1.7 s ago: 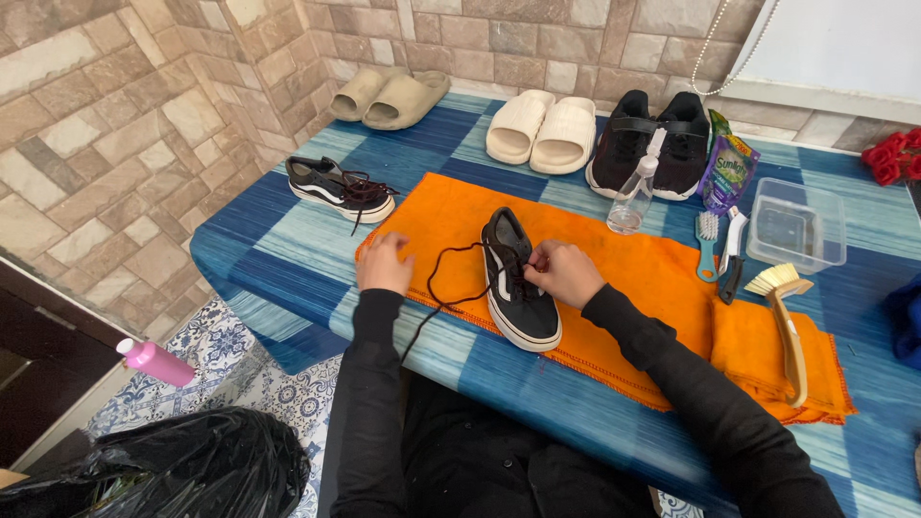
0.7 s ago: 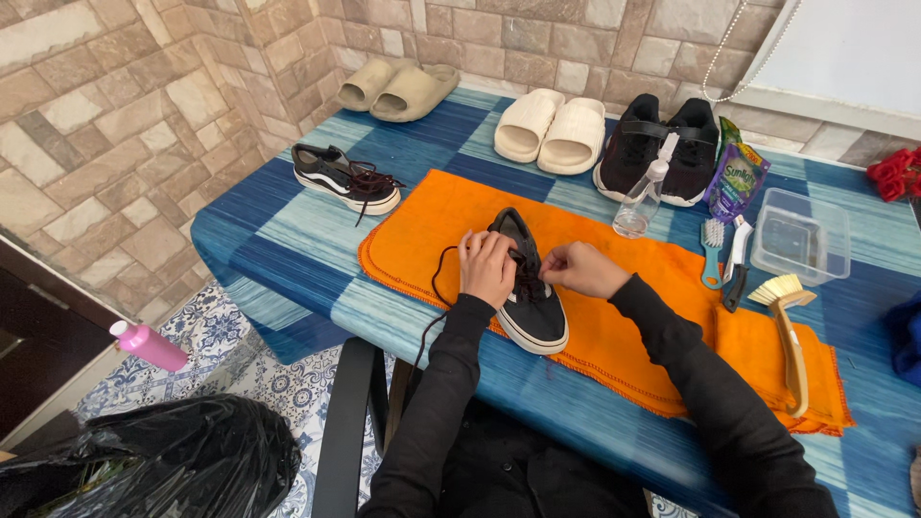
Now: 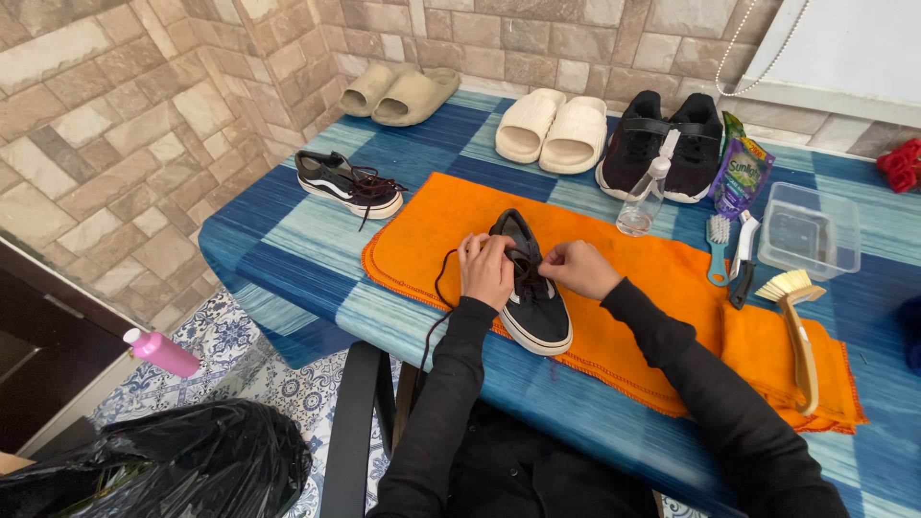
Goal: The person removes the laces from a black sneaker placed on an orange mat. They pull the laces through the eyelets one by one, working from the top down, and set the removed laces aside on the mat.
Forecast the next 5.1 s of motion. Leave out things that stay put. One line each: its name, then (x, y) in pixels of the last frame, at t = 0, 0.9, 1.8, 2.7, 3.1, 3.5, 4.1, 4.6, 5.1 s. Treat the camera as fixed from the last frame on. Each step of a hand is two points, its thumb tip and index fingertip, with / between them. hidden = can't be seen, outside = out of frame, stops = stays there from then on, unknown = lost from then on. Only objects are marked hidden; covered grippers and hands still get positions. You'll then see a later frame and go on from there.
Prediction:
dark shoelace: (531, 273) (536, 277) (532, 275) (538, 279) (545, 281) (545, 279) (553, 279) (547, 281) (544, 282)
right hand: (535, 267)/(548, 270) (546, 281)/(557, 287) (537, 268)/(549, 265) (539, 269)/(546, 267) (557, 275)/(567, 277) (542, 272)/(550, 266) (562, 280)/(575, 279) (548, 268)/(556, 268) (542, 272)/(553, 267)

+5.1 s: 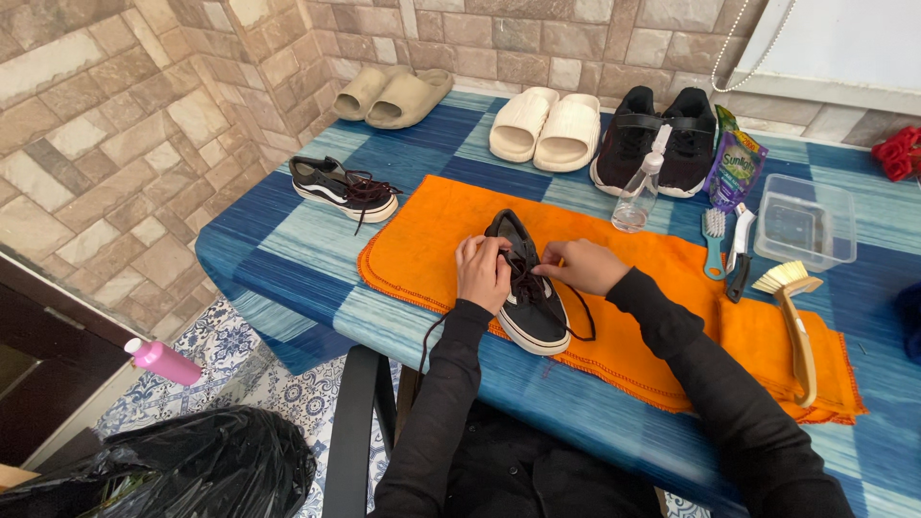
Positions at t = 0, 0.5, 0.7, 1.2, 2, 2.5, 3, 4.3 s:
dark shoelace: (540, 281) (563, 283) (540, 278) (550, 259) (554, 271) (537, 291) stops
left hand: (499, 257)/(508, 252) (518, 286)/(507, 265) (490, 273)/(491, 273) (508, 243)/(513, 239) (519, 280)/(510, 283) (515, 285)/(505, 290) (524, 280)/(508, 285) (516, 284)/(502, 291)
right hand: (537, 271)/(548, 266) (584, 273)/(598, 272) (560, 266)/(556, 247) (613, 208)/(594, 204) (605, 270)/(586, 242) (520, 265)/(517, 249) (524, 259)/(519, 252) (526, 271)/(518, 250)

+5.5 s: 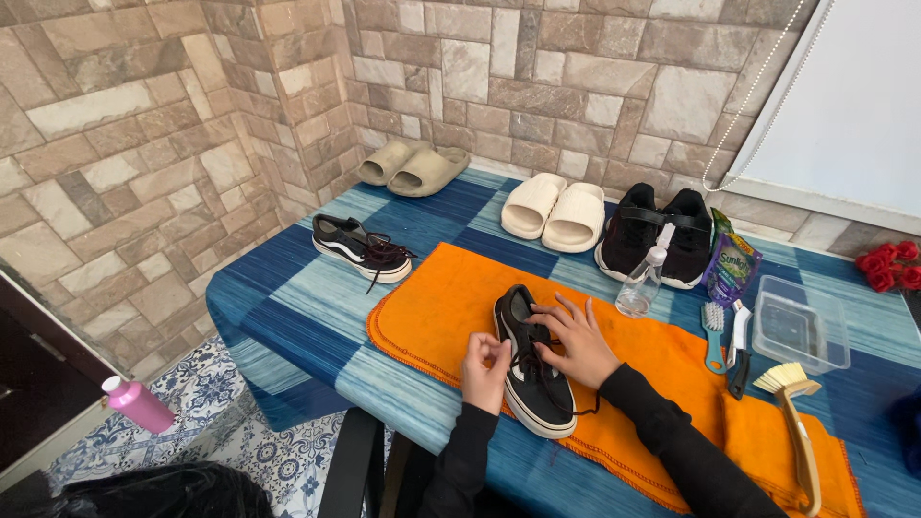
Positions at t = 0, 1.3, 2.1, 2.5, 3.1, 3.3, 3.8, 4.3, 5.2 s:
black sneaker with white stripe: (534, 364) (532, 361) (531, 363) (530, 359) (512, 346) stops
dark shoelace: (532, 366) (511, 360) (532, 360) (523, 346) (523, 346) (513, 339) (517, 328) (517, 308) (515, 331)
left hand: (501, 341)/(495, 351) (473, 336)/(476, 350) (474, 302)/(489, 309) (521, 324)/(503, 331) (493, 310)/(488, 317) (500, 313)/(509, 321) (510, 314)/(501, 317) (446, 263)/(447, 279) (500, 336)/(496, 325)
right hand: (536, 342)/(530, 323) (536, 343)/(530, 322) (533, 328)/(547, 321) (539, 313)/(544, 310) (537, 311)/(535, 307) (529, 314)/(523, 309) (524, 330)/(516, 330) (590, 294)/(590, 290) (514, 334)/(517, 328)

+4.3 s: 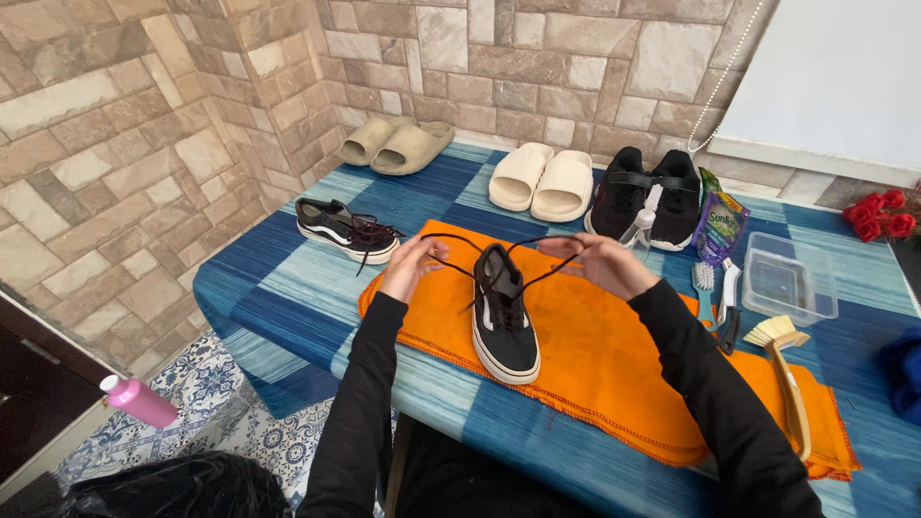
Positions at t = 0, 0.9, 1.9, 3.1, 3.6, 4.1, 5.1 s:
dark shoelace: (501, 276) (501, 302) (500, 304) (502, 311) (498, 309) stops
left hand: (432, 238)/(433, 255) (491, 308)/(486, 298) (492, 325)/(485, 311) (490, 309)/(485, 310) (446, 294)/(437, 291) (461, 294)/(462, 298) (476, 301)/(461, 305)
right hand: (577, 260)/(577, 256) (505, 306)/(508, 299) (515, 316)/(504, 318) (517, 298)/(499, 279) stops

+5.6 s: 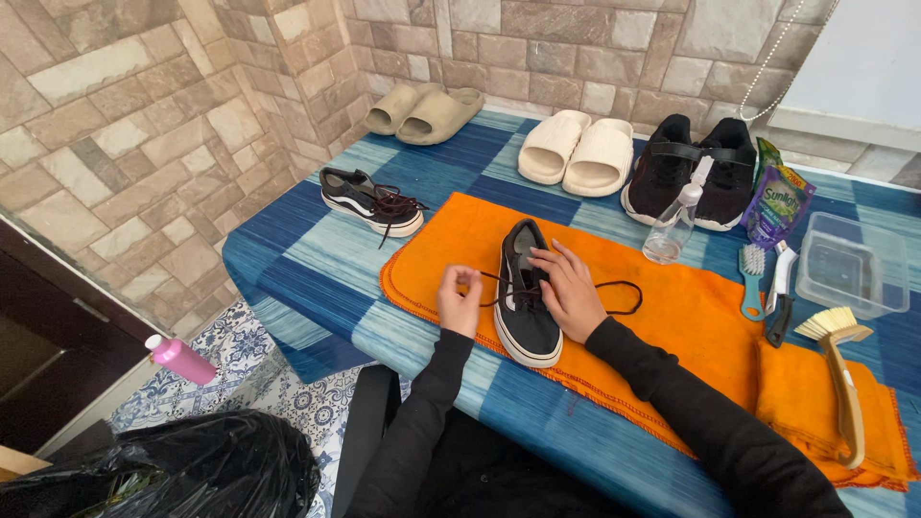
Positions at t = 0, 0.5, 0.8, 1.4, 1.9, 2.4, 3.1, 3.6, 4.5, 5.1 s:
dark shoelace: (514, 292) (523, 295) (518, 295) (531, 296) (532, 293) (532, 283) (533, 286) stops
left hand: (483, 274)/(481, 280) (511, 288)/(512, 283) (492, 274)/(495, 278) (514, 290)/(517, 278) (526, 302)/(526, 294) (542, 293)/(526, 293) (538, 291)/(525, 291) (523, 283)/(522, 290) (504, 278)/(503, 285) (529, 285)/(526, 286)

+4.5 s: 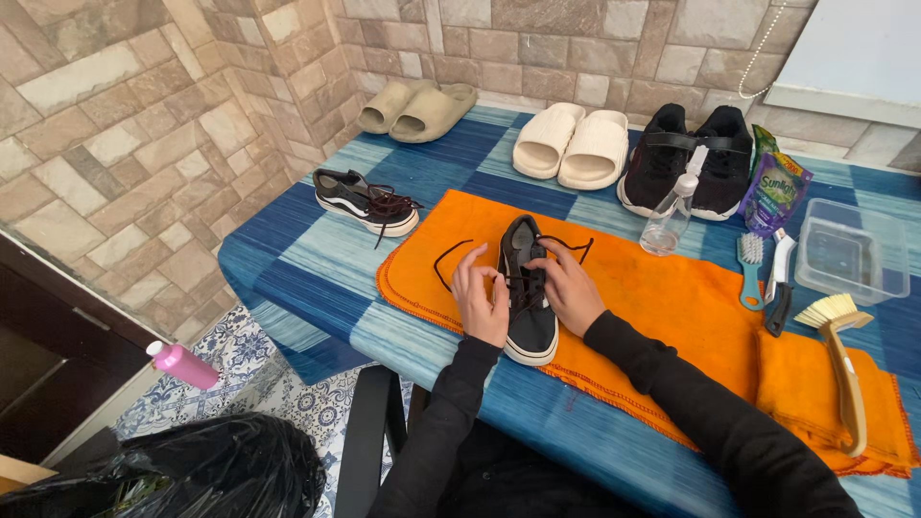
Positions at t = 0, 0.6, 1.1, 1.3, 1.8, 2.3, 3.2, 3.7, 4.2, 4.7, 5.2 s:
dark shoelace: (524, 285) (529, 288) (523, 285) (529, 287) (513, 284) (525, 286) (529, 287) (518, 288) (494, 289) (523, 289) (536, 286)
left hand: (499, 274)/(498, 281) (525, 280)/(522, 281) (490, 273)/(486, 253) (523, 281)/(521, 268) (479, 267)/(480, 270) (517, 279)/(516, 272) (530, 283)/(525, 254) (501, 270)/(497, 277) (450, 268)/(447, 259) (499, 288)/(507, 291) (500, 292)/(510, 297)
right hand: (553, 276)/(530, 265) (553, 277)/(528, 266) (553, 276)/(529, 265) (554, 277)/(530, 266) (553, 278)/(529, 267) (554, 278)/(529, 266) (551, 279)/(529, 267) (552, 278)/(527, 265) (551, 278)/(527, 266) (547, 281)/(542, 304) (587, 265)/(557, 277)

